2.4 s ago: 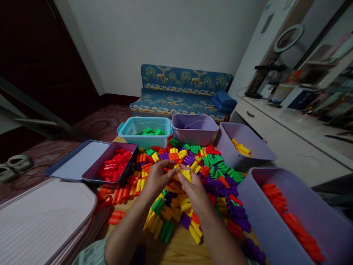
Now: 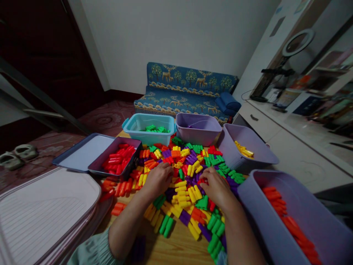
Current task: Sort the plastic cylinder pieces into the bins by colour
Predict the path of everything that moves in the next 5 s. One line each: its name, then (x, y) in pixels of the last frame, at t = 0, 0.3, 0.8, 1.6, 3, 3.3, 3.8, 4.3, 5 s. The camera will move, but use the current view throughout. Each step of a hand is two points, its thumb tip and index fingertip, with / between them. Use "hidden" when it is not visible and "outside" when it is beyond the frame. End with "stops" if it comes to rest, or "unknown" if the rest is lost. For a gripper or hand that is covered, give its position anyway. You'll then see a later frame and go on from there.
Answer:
red plastic cylinder piece: (202, 180) (195, 172) (189, 173) (184, 170) hidden hidden hidden hidden hidden
yellow plastic cylinder piece: hidden hidden hidden hidden (192, 170) (194, 172) (189, 172) (184, 175) (189, 168)
yellow plastic cylinder piece: hidden hidden hidden hidden hidden (182, 193) (180, 195) (169, 173) (177, 174)
left hand: (171, 176)/(173, 177) (175, 179)/(177, 173) (173, 165)/(173, 166) (181, 172)/(181, 168) (173, 171)/(177, 169) (188, 208)/(191, 190) (176, 196)/(186, 196) (172, 172)/(171, 166) (179, 170)/(179, 163)
right hand: (202, 183)/(199, 181) (199, 171)/(196, 169) (189, 172)/(190, 166) (180, 176)/(183, 172) (194, 176)/(192, 164) (195, 176)/(194, 169) (191, 172)/(189, 169) (184, 180)/(183, 172) (187, 171)/(187, 165)

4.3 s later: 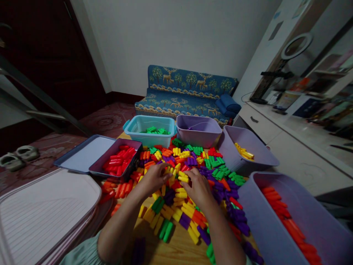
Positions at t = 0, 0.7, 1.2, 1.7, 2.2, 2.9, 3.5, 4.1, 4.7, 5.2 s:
yellow plastic cylinder piece: (184, 177) (189, 170) (200, 164) (252, 147) hidden hidden hidden hidden hidden hidden
yellow plastic cylinder piece: (169, 175) (178, 176) (179, 170) (179, 170) (179, 171) hidden hidden hidden hidden hidden
purple plastic cylinder piece: hidden hidden hidden hidden hidden (196, 174) (187, 177) (194, 139) hidden hidden
left hand: (172, 174)/(172, 168) (179, 172)/(179, 165) (177, 178)/(184, 169) (179, 179)/(184, 170) (179, 180)/(184, 172) (172, 180)/(174, 179) (166, 197)/(168, 193) (189, 129)/(195, 135) (183, 173)/(184, 167) (173, 179)/(187, 171)
right hand: (184, 182)/(183, 174) (188, 173)/(187, 167) (200, 166)/(199, 165) (254, 145)/(259, 142) (197, 167)/(194, 156) (195, 172)/(194, 173) (187, 179)/(185, 178) (195, 139)/(195, 139) (197, 173)/(196, 169) (190, 182)/(184, 167)

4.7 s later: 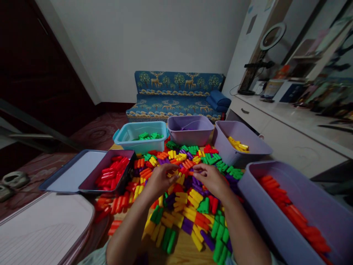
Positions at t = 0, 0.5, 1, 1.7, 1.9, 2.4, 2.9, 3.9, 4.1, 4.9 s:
yellow plastic cylinder piece: hidden hidden (170, 169) (163, 168) (167, 168) (170, 171) (173, 172) (176, 171) stops
yellow plastic cylinder piece: hidden hidden (181, 197) (179, 190) (180, 177) (182, 175) hidden hidden hidden hidden
left hand: (178, 176)/(179, 169) (170, 183)/(183, 173) (171, 172)/(170, 166) (167, 169)/(165, 163) (169, 169)/(170, 164) (171, 169)/(173, 167) (174, 174)/(178, 169) (175, 174)/(175, 166) stops
right hand: (193, 174)/(192, 169) (187, 183)/(180, 169) (185, 182)/(180, 170) (184, 194)/(181, 188) (181, 183)/(184, 179) (183, 178)/(183, 173) (177, 176)/(177, 170) (178, 175)/(177, 171) (179, 175)/(177, 171) (179, 178)/(179, 173)

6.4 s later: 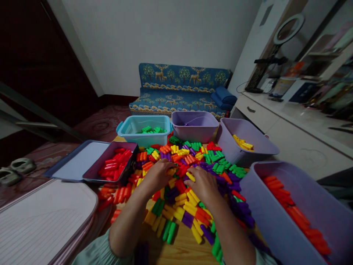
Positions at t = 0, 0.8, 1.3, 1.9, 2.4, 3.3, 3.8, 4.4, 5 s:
yellow plastic cylinder piece: (172, 171) (178, 161) hidden hidden hidden hidden hidden hidden hidden
yellow plastic cylinder piece: (191, 176) (190, 166) (196, 159) (237, 132) hidden hidden hidden hidden hidden
purple plastic cylinder piece: hidden hidden hidden hidden (199, 173) (195, 172) (193, 161) (197, 160) (190, 160)
left hand: (171, 176)/(179, 167) (179, 164)/(177, 155) (191, 159)/(189, 150) (224, 135)/(223, 131) (170, 157)/(171, 154) (181, 174)/(183, 164) (193, 172)/(190, 156) (184, 165)/(181, 159) (186, 165)/(183, 160)
right hand: (187, 181)/(188, 173) (187, 167)/(189, 160) (194, 163)/(194, 159) (239, 134)/(237, 135) (203, 162)/(203, 158) (192, 181)/(191, 166) (193, 161)/(197, 158) (196, 157)/(194, 155) (189, 162)/(189, 156)

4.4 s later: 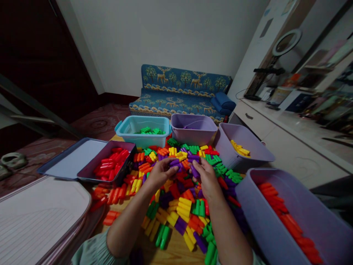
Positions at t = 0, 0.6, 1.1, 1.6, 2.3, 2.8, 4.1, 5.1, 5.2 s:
purple plastic cylinder piece: (194, 163) (188, 163) (184, 166) (181, 168) (189, 151) (191, 125) hidden hidden hidden
purple plastic cylinder piece: (175, 165) (175, 165) (174, 163) (176, 160) (183, 144) (181, 124) hidden hidden hidden
left hand: (181, 168)/(179, 162) (183, 168)/(181, 163) (177, 160)/(175, 152) (181, 166)/(180, 158) (182, 147)/(182, 140) (181, 113)/(181, 116) (169, 173)/(171, 167) (153, 163)/(161, 155) (154, 164)/(163, 157)
right hand: (194, 160)/(192, 158) (186, 165)/(187, 159) (183, 168)/(184, 161) (182, 167)/(183, 162) (188, 155)/(188, 149) (194, 124)/(200, 123) (185, 175)/(185, 170) (182, 176)/(182, 168) (182, 176)/(182, 168)

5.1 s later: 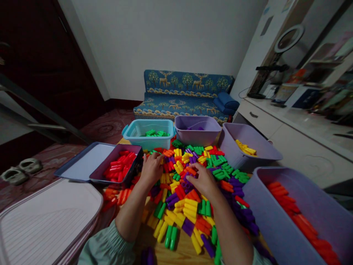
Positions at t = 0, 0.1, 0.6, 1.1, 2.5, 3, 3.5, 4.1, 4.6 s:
yellow plastic cylinder piece: hidden hidden (163, 160) (177, 167) (182, 163) (180, 165) (180, 163) (178, 164) (184, 165)
left hand: (159, 164)/(166, 157) (160, 166)/(168, 158) (161, 163)/(167, 156) (179, 165)/(176, 158) (175, 157)/(181, 155) (177, 159)/(184, 158) (174, 158)/(183, 160) (176, 162)/(181, 156) (182, 164)/(184, 156)
right hand: (188, 176)/(188, 169) (188, 176)/(188, 168) (185, 174)/(188, 171) (186, 169)/(185, 166) (192, 162)/(190, 153) (186, 168)/(185, 155) (188, 167)/(185, 155) (193, 169)/(192, 160) (188, 173)/(187, 160)

